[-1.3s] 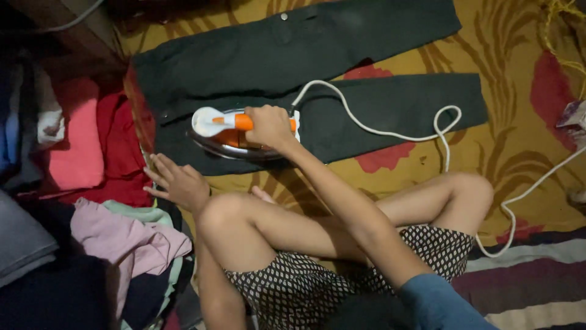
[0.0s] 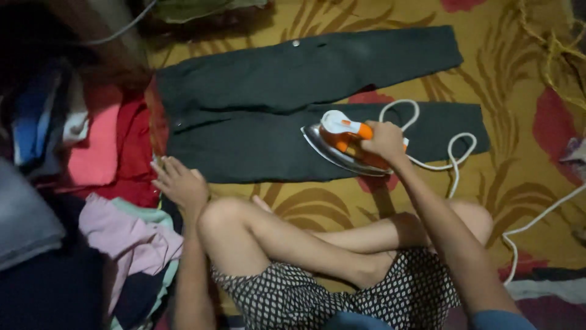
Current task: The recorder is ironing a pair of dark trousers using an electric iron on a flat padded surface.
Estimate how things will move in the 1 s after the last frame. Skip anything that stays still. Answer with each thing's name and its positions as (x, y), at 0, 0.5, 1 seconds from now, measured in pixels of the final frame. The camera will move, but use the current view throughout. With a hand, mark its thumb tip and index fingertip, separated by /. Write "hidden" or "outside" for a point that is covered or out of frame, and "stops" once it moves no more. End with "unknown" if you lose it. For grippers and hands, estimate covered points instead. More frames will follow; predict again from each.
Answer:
left hand: (194, 170)/(168, 157) (243, 153)/(219, 133) (310, 155)/(287, 125)

